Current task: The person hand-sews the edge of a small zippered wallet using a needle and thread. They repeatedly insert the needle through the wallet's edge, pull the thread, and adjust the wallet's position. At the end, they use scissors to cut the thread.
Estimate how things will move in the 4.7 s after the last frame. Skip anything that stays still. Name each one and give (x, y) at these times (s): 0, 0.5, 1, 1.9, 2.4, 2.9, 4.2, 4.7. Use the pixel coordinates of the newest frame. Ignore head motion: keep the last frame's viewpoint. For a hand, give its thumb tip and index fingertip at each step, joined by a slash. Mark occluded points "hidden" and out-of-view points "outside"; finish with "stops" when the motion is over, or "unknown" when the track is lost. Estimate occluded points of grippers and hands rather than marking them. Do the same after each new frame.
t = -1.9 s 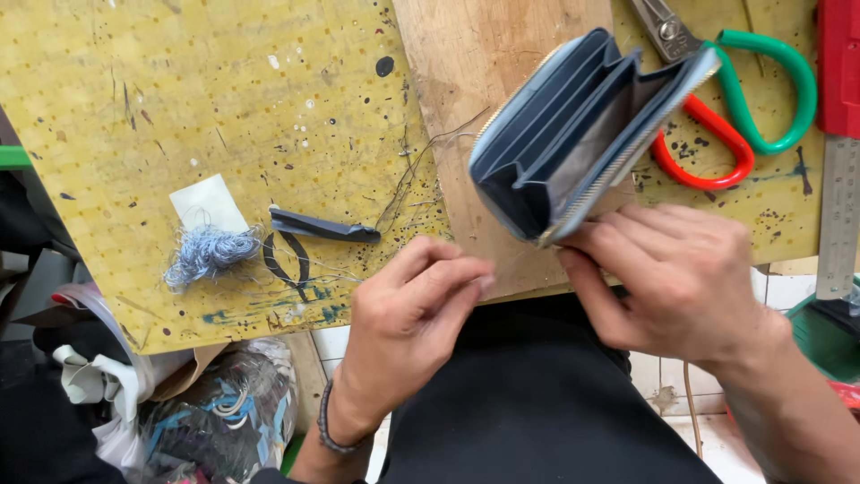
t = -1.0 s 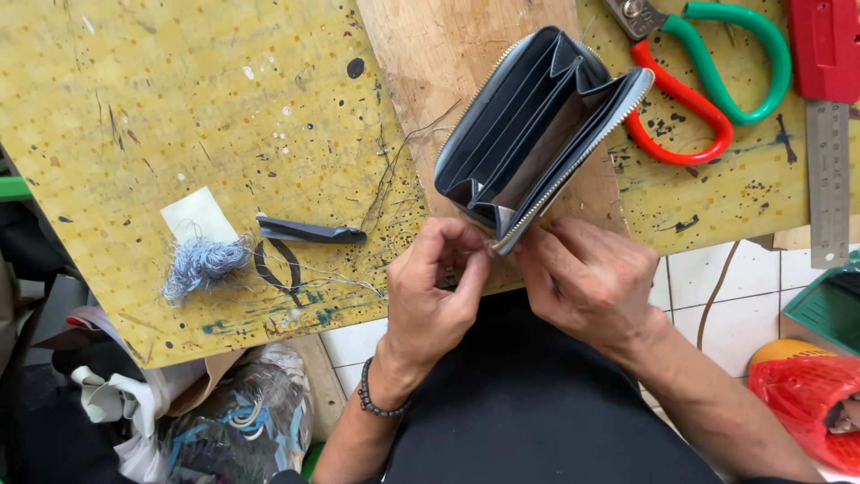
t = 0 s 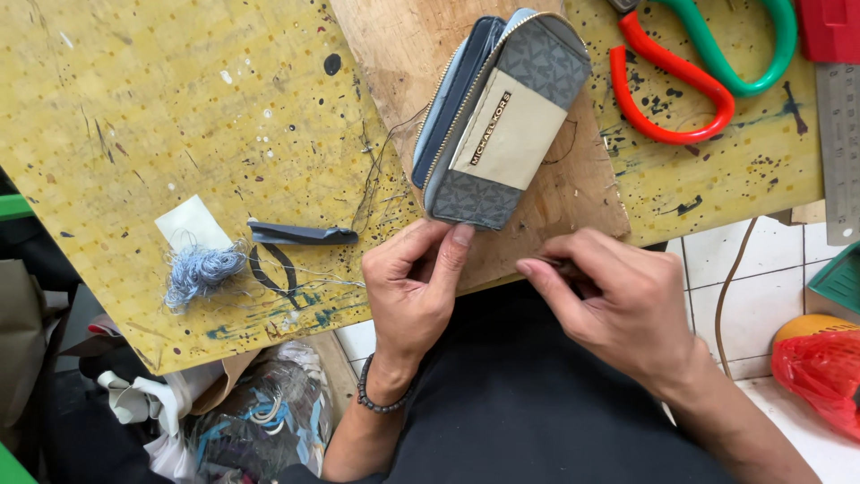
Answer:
wooden-handled sewing awl: (564, 269) (555, 275) (546, 281) (558, 254) (565, 236) (578, 222) (567, 221) (577, 225)
strand of light blue thread: (343, 282) (493, 247) (484, 236) (406, 244) (399, 240) (380, 244) (340, 298) (350, 306)
left hand: (468, 228)/(463, 254) (466, 227)/(470, 251) (462, 228)/(459, 251) (375, 243)/(390, 280) (326, 252)/(338, 260) (178, 294)/(187, 293) (252, 238)/(212, 224) (487, 223)/(491, 214)
right hand: (520, 262)/(544, 262) (506, 258)/(508, 252) (516, 293)/(487, 250) (491, 222)/(487, 224) (528, 215)/(532, 217) (535, 200)/(549, 212) (526, 200)/(537, 209) (529, 211)/(537, 218)

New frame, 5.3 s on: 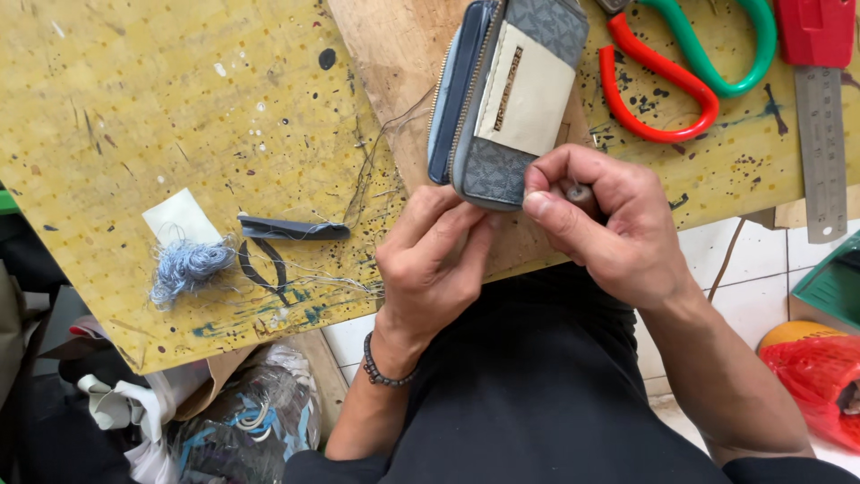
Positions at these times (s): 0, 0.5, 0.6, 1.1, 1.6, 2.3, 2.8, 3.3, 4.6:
blue-grey zippered wallet: (509, 102) (497, 108) (487, 110) (460, 106) (456, 110) (487, 111) (503, 93) (486, 116) (491, 116)
wooden-handled sewing awl: (578, 196) (575, 206) (562, 209) (572, 176) (505, 249) hidden hidden hidden (553, 204)
strand of light blue thread: (356, 284) (350, 273) (340, 272) (484, 193) (448, 218) (335, 280) (326, 281) (323, 283) (348, 269)
left hand: (496, 210)/(493, 198) (480, 208)/(473, 219) (470, 213)/(467, 222) (452, 216)/(435, 214) (436, 224)/(424, 216) (470, 233)/(467, 222) (466, 226)/(460, 203) (445, 251)/(451, 257) (473, 218)/(451, 218)
right hand: (528, 198)/(536, 208) (519, 202)/(527, 212) (506, 208)/(516, 216) (510, 168)/(518, 173) (474, 238)/(457, 216) (512, 226)/(530, 252) (509, 210)/(517, 219) (533, 225)/(528, 222) (543, 222)/(556, 216)

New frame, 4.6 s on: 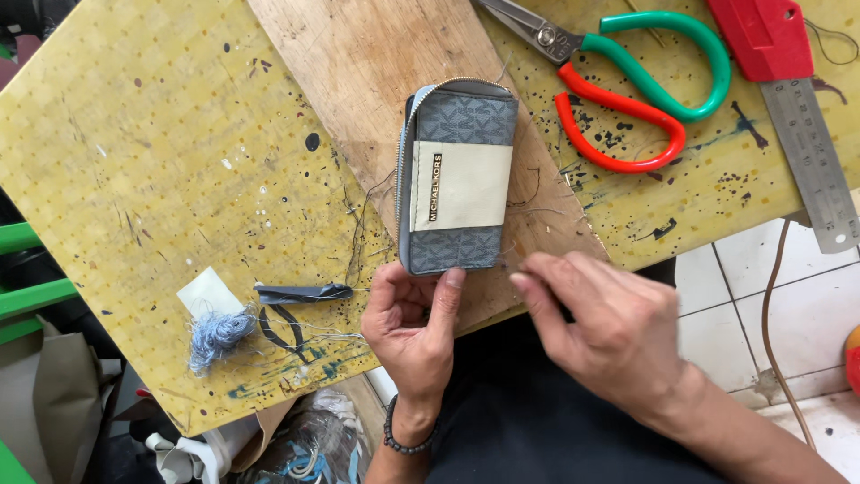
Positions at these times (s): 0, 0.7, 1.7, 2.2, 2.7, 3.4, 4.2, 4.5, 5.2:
blue-grey zippered wallet: (458, 177) (457, 176) (458, 182) (456, 184) (469, 180) (477, 178) (455, 243) (437, 251) (448, 261)
wooden-handled sewing awl: (524, 254) (535, 287) (560, 278) (568, 291) (579, 308) (561, 318) (533, 333) (510, 327) hidden
strand of light blue thread: (343, 336) (483, 280) (506, 271) (508, 277) (509, 284) (514, 267) (446, 366) (408, 365) (331, 361)
left hand: (455, 273)/(435, 275) (458, 274)/(454, 294) (463, 273)/(451, 301) (454, 274)/(442, 302) (457, 286)/(440, 287) (484, 278)/(476, 284) (477, 344)/(440, 352) (451, 352)/(413, 354) (460, 353)/(433, 355)
right hand: (517, 273)/(529, 266) (489, 288)/(500, 293) (530, 284)/(525, 282) (543, 279)/(498, 251) (562, 333)/(543, 300) (524, 257)/(530, 258) (465, 353)/(466, 365) (452, 347)/(454, 356) (486, 374)/(473, 349)

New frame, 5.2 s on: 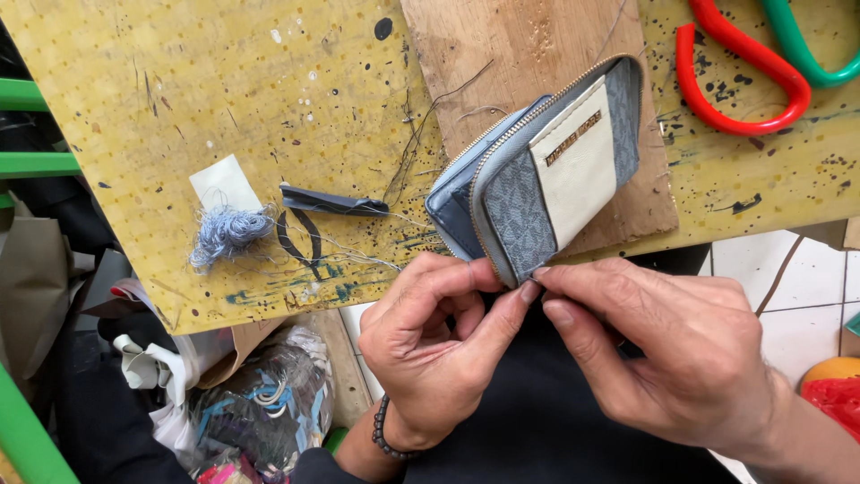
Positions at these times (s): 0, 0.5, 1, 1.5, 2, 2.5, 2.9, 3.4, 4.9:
blue-grey zippered wallet: (540, 175) (563, 178) (613, 172) (719, 179) (598, 189) (550, 186) (530, 171) (537, 156) (531, 133)
strand of light blue thread: (383, 262) (567, 278) (492, 278) (409, 278) hidden hidden hidden (339, 258) (341, 268)
left hand: (528, 280)/(499, 276) (557, 289)/(540, 272) (567, 293)/(573, 276) (468, 333)/(536, 285) (517, 326)/(532, 302) (501, 311)/(508, 286) (516, 285)/(506, 275) (511, 264)/(493, 270) (511, 236)/(503, 244)
right hand: (555, 305)/(545, 278) (593, 297)/(578, 290) (610, 288)/(619, 305) (705, 309)/(713, 292) (635, 306)/(631, 304) (556, 285)/(550, 274) (543, 272)/(542, 265) (545, 293)/(564, 291) (557, 274)/(536, 230)

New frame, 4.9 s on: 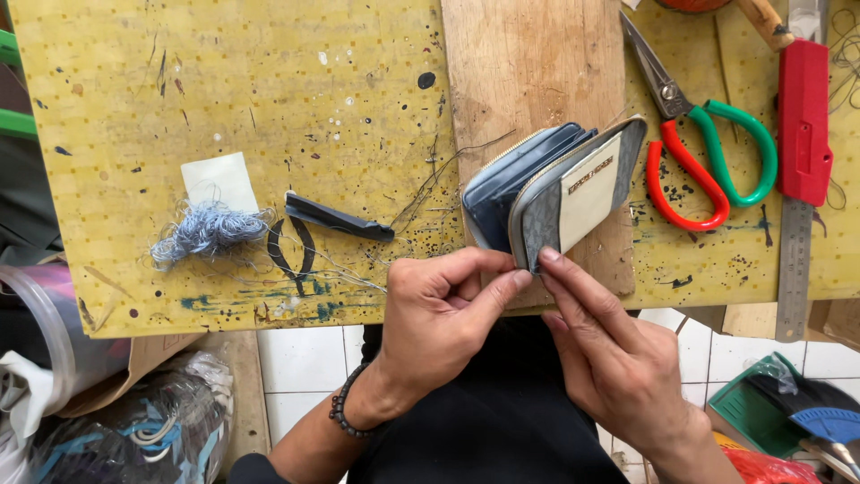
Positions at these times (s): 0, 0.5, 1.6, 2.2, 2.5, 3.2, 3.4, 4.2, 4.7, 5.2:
blue-grey zippered wallet: (554, 191) (556, 179) (559, 172) (553, 174) (547, 192) (536, 193) (537, 192) (578, 209) (602, 215) (612, 217)
wooden-handled sewing awl: hidden hidden hidden hidden (621, 294) (600, 324) (604, 322) (680, 335) hidden hidden
strand of light blue thread: (360, 280) (357, 279) (346, 269) (349, 274) hidden hidden hidden (455, 276) hidden hidden
left hand: (526, 273)/(517, 279) (503, 257)/(478, 259) (475, 240)/(476, 234) (468, 245)/(484, 252) (555, 284)/(550, 269) (515, 276)/(505, 258) (515, 276)/(504, 261) (548, 318)/(583, 279) (529, 334)/(557, 317) (530, 299)/(531, 324)
right hand: (554, 313)/(546, 271) (796, 270)/(806, 226) (515, 239)/(519, 233) (516, 245)/(515, 240) (577, 277)/(580, 281) (554, 302)/(543, 270) (557, 298)/(544, 273) (631, 288)/(626, 292) (632, 317)/(652, 298) (642, 314)/(650, 302)

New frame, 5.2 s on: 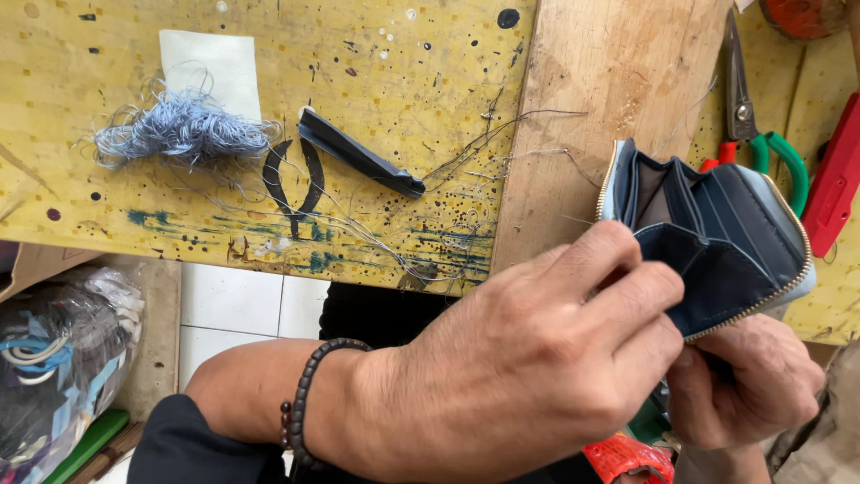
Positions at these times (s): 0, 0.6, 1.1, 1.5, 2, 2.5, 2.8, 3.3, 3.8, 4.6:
blue-grey zippered wallet: (707, 235) (638, 216) (646, 203) (649, 202) (649, 199) (646, 191) (637, 194) (639, 193) (660, 175) (646, 171)
wooden-handled sewing awl: hidden hidden hidden hidden (661, 325) (658, 310) hidden hidden hidden (622, 325)
strand of light blue thread: hidden (505, 234) hidden hidden hidden hidden hidden hidden (438, 230) (538, 224)
left hand: (650, 312)/(630, 338) (597, 305)/(636, 287) (613, 292)/(633, 287) (621, 294)/(641, 286) (624, 299)/(652, 282) (595, 342)/(602, 347) (576, 275)/(603, 265) (576, 285)/(589, 279) (578, 241)/(572, 236) (567, 247)/(513, 279)
right hand: (674, 334)/(680, 323) (621, 301)/(621, 308) (627, 287)/(624, 300) (652, 298)/(638, 297) (644, 295)/(645, 296) (632, 285)/(633, 292) (615, 286)/(608, 283) (607, 276)/(602, 283) (619, 266)/(627, 269) (586, 317)/(605, 315)

